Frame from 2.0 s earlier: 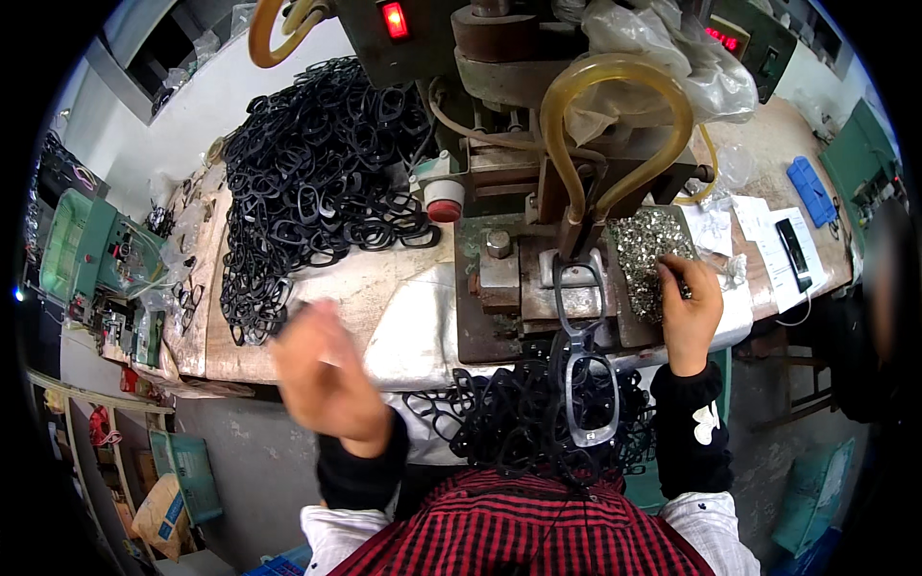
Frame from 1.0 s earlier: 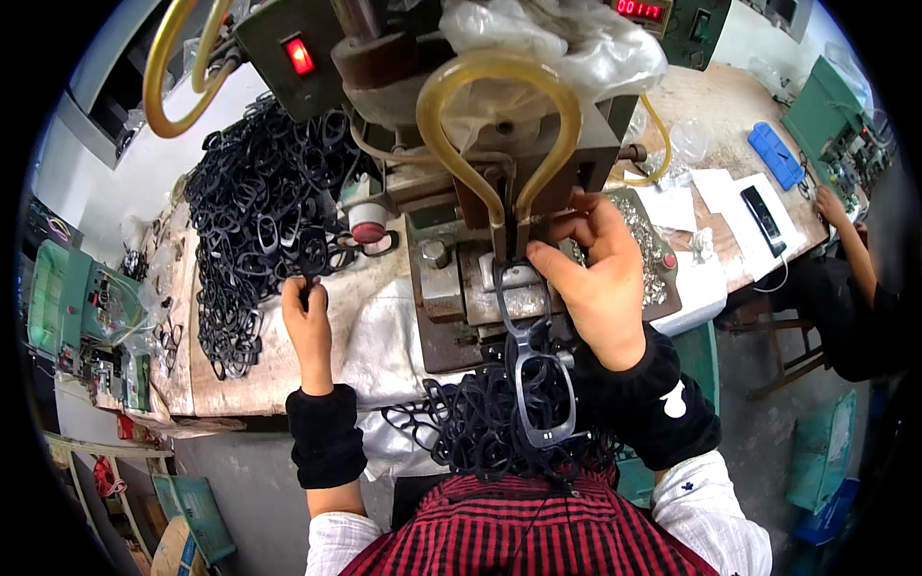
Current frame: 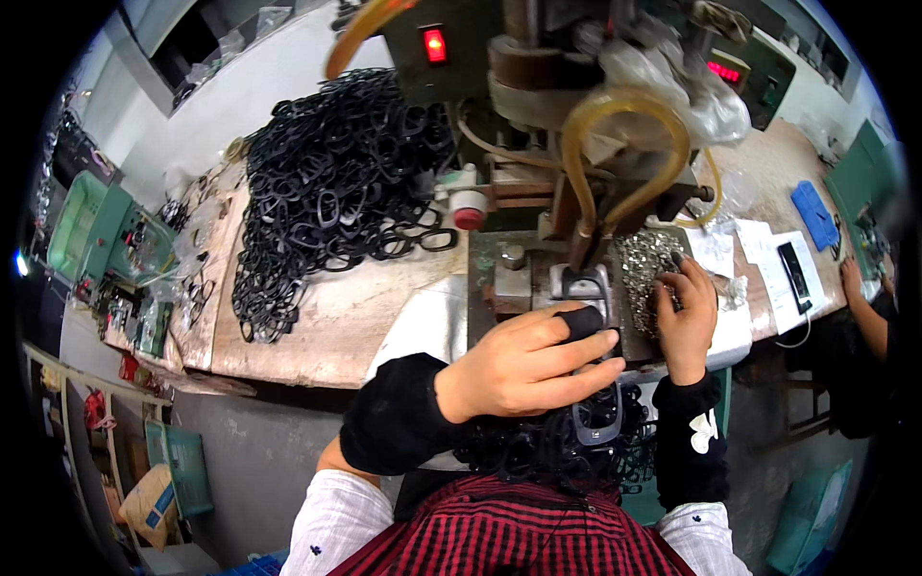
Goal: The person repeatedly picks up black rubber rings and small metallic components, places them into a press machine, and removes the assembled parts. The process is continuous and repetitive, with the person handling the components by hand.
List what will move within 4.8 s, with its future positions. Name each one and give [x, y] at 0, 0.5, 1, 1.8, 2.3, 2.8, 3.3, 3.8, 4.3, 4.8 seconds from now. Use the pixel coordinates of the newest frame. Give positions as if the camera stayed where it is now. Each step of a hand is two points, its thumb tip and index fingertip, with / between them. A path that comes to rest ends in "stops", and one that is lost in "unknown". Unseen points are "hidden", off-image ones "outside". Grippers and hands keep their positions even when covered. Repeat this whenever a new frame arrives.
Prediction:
black eyeglass frame: hidden hidden [375, 232] [542, 347] [589, 356] [585, 356] [585, 356] [585, 356] hidden hidden
black eyeglass frame: hidden hidden hidden hidden hidden hidden [404, 232] [399, 248] [590, 366] [586, 353]
left hand: [583, 372]/[609, 361] [399, 232]/[403, 220] [380, 234]/[377, 244] [517, 354]/[522, 354] [572, 365]/[573, 367] [442, 251]/[449, 244] [396, 245]/[397, 239] [372, 277]/[362, 251] [562, 408]/[560, 401] [571, 364]/[575, 368]
right hand: [666, 287]/[669, 278] [663, 279]/[660, 267] [677, 306]/[676, 293] [613, 297]/[610, 245] [662, 291]/[667, 287] [669, 279]/[670, 269] [669, 317]/[668, 306] [582, 272]/[610, 218] [659, 297]/[665, 282] [676, 275]/[678, 273]

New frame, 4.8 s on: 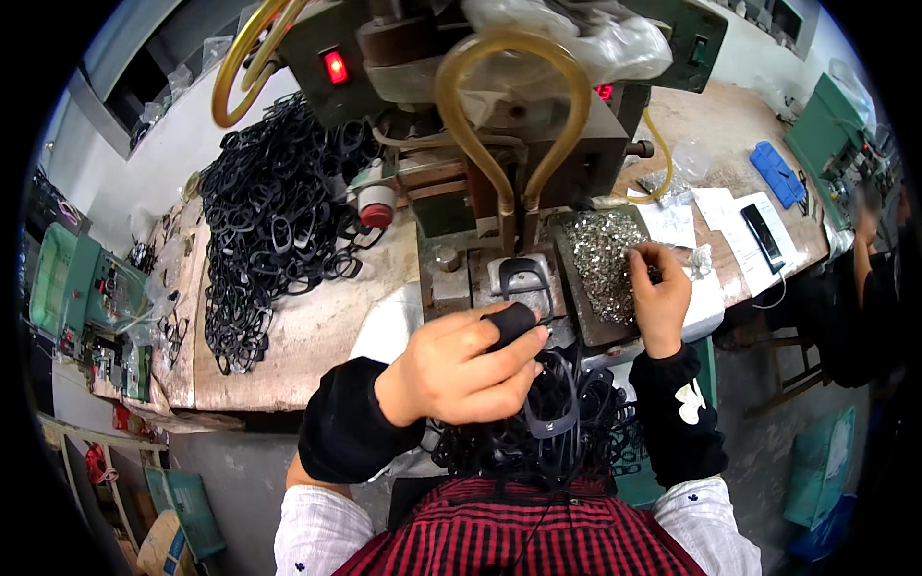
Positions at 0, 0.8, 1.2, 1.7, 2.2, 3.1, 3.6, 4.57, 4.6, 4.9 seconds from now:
black eyeglass frame: hidden hidden hidden [295, 241] [521, 383] [544, 348] [544, 348] hidden hidden hidden
black eyeglass frame: hidden hidden hidden [342, 304] [342, 304] [342, 304] [332, 296] [532, 354] [537, 356] [539, 350]
left hand: [528, 358]/[528, 362] [343, 284]/[346, 272] [338, 277]/[339, 284] [286, 247]/[296, 238] [515, 331]/[544, 398] [314, 342]/[321, 335] [337, 307]/[332, 304] [499, 366]/[494, 373] [515, 371]/[511, 381] [526, 354]/[530, 363]
right hand: [635, 256]/[637, 254] [618, 260]/[620, 250] [591, 281]/[586, 266] [521, 269]/[542, 211] [621, 282]/[627, 270] [661, 267]/[660, 257] [635, 291]/[637, 284] [610, 275]/[617, 255] [621, 275]/[628, 259] [625, 267]/[631, 262]

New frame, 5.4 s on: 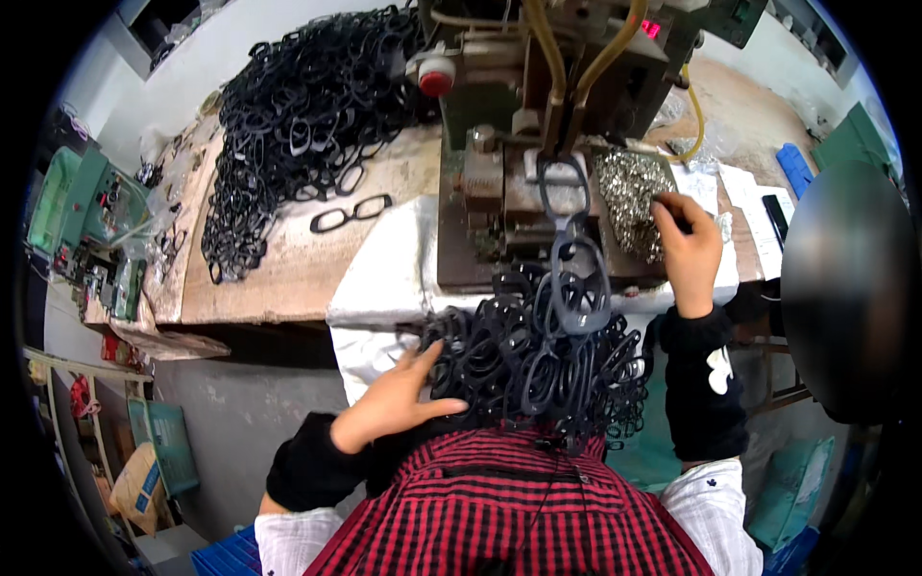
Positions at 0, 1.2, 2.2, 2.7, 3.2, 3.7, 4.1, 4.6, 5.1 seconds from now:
black eyeglass frame: [350, 213] [384, 38] [570, 247] [570, 247] [570, 247] hidden hidden hidden hidden
black eyeglass frame: hidden hidden hidden [356, 161] [340, 125] [540, 222] [567, 240] stops
black eyeglass frame: hidden hidden hidden hidden hidden [324, 176] [324, 176] [324, 176] [357, 184]
left hand: [462, 408]/[434, 345] [365, 44]/[356, 24] [348, 245]/[350, 233] [373, 167]/[356, 166] [320, 141]/[315, 114] [515, 245]/[529, 229] [550, 256]/[555, 251] [294, 199]/[294, 187] [365, 182]/[364, 177]
right hand: [659, 209]/[660, 200] [561, 152]/[581, 109] [673, 215]/[672, 208] [655, 206]/[655, 197] [576, 159]/[597, 116] [617, 197]/[633, 168] [619, 215]/[625, 203] [677, 212]/[679, 203] [645, 209]/[645, 198]

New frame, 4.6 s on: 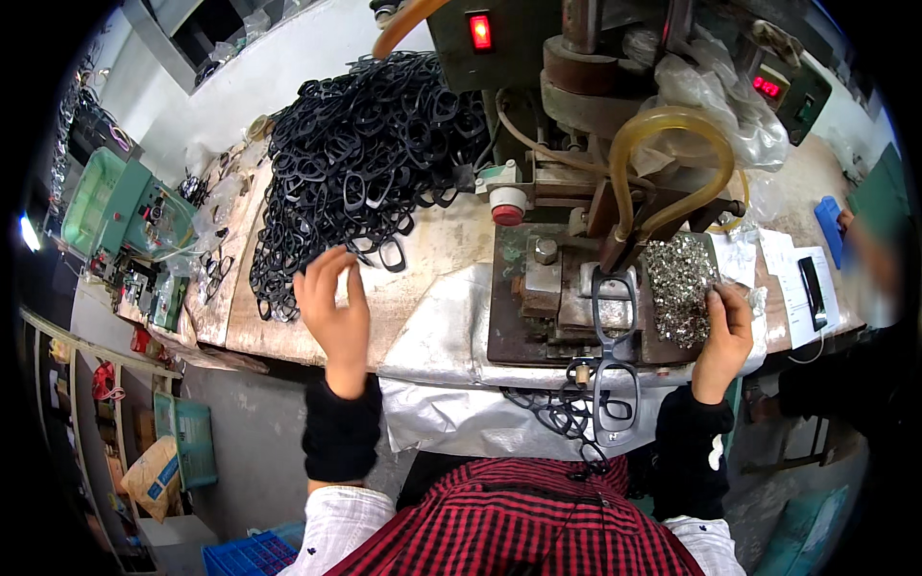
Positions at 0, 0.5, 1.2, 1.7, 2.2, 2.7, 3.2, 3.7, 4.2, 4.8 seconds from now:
black eyeglass frame: [377, 252] [412, 251] [545, 305] [610, 353] [612, 353] [612, 353] [612, 353] hidden hidden hidden
black eyeglass frame: hidden hidden hidden hidden hidden [345, 250] [347, 230] [616, 356] [616, 345] [604, 356]
left hand: [351, 268]/[352, 258] [419, 248]/[419, 243] [534, 329]/[547, 295] [594, 321]/[623, 353] [351, 268]/[355, 263] [356, 252]/[337, 245] [335, 258]/[343, 226] [598, 371]/[616, 370] [572, 378]/[592, 375] [358, 275]/[351, 274]
right hand: [714, 297]/[717, 287] [685, 306]/[685, 295] [626, 310]/[657, 235] [668, 298]/[674, 286] [700, 285]/[702, 275] [704, 318]/[707, 307] [618, 265]/[639, 219] [685, 298]/[692, 281] [683, 278]/[687, 268] [702, 303]/[705, 292]

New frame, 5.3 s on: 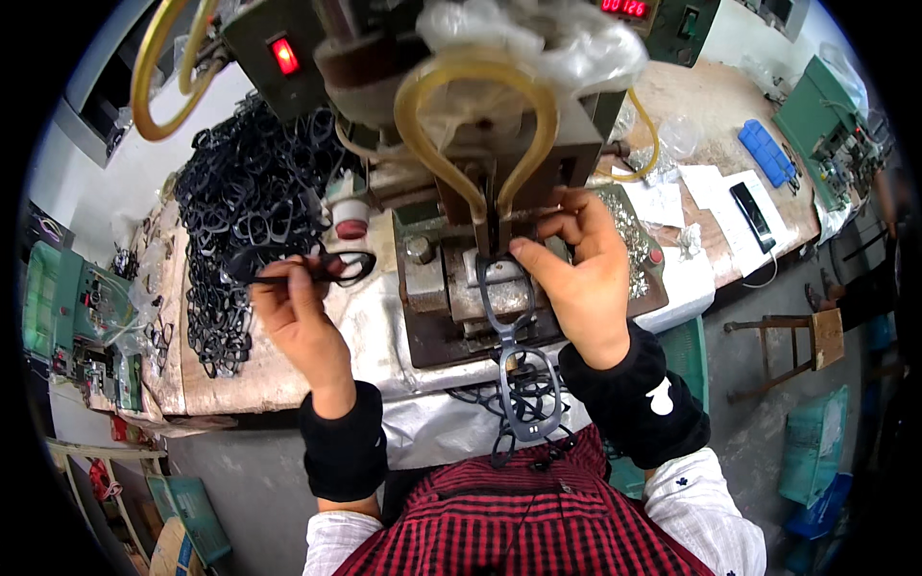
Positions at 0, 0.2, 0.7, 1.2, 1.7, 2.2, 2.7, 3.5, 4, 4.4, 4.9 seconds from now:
black eyeglass frame: [303, 268] [294, 223] [520, 337] [518, 342] [518, 342] [518, 342] hidden hidden hidden hidden hidden
black eyeglass frame: hidden [330, 281] [330, 281] [330, 281] [333, 283] [299, 272] [271, 305] [255, 177] [517, 339] [518, 335] [517, 342]
left hand: [295, 274]/[290, 266] [257, 252]/[252, 225] [504, 355]/[511, 354] [381, 358]/[381, 356] [316, 288]/[315, 283] [299, 277]/[298, 264] [297, 323]/[262, 261] [294, 207]/[283, 169] [496, 315]/[534, 340] [507, 314]/[541, 337] [280, 233]/[281, 223]
right hand: [517, 245]/[539, 199] [502, 249]/[521, 196] [602, 266]/[608, 249] [600, 243]/[598, 232] [636, 270]/[635, 259] [565, 227]/[559, 217] [506, 250]/[536, 185] [498, 248]/[521, 193] [614, 258]/[620, 249] [589, 254]/[585, 236] [600, 253]/[597, 242]

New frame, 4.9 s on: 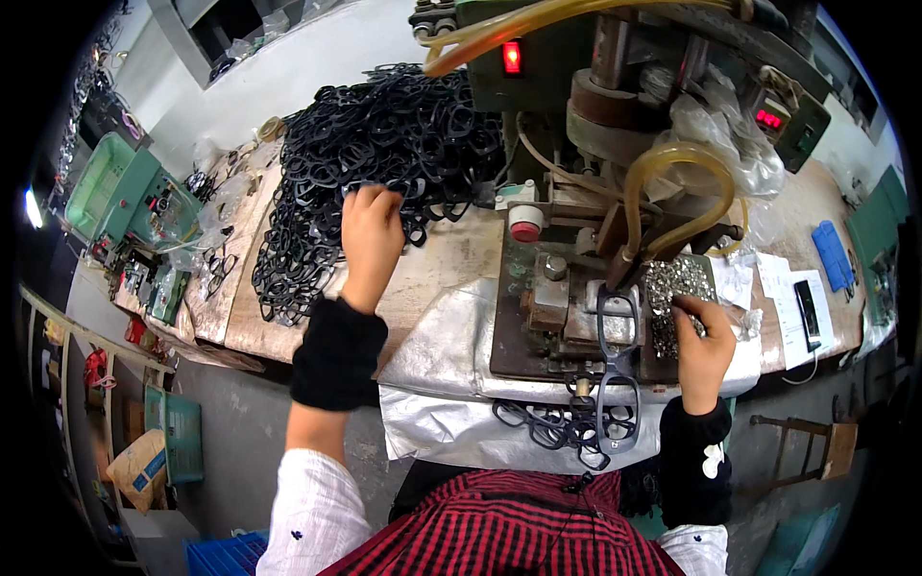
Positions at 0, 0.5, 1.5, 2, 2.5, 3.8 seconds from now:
black eyeglass frame: [386, 190] [409, 227] [382, 259] [609, 372] [615, 367] [607, 373]
black eyeglass frame: hidden hidden [447, 274] [447, 274] [447, 274] [438, 256]
left hand: [393, 208]/[397, 199] [415, 239]/[404, 227] [387, 244]/[399, 243] [604, 344]/[618, 380] [610, 338]/[627, 369] [425, 260]/[425, 243]
right hand: [681, 313]/[682, 303] [671, 333]/[679, 320] [691, 365]/[706, 354] [692, 315]/[694, 312] [669, 310]/[669, 290] [627, 292]/[653, 255]

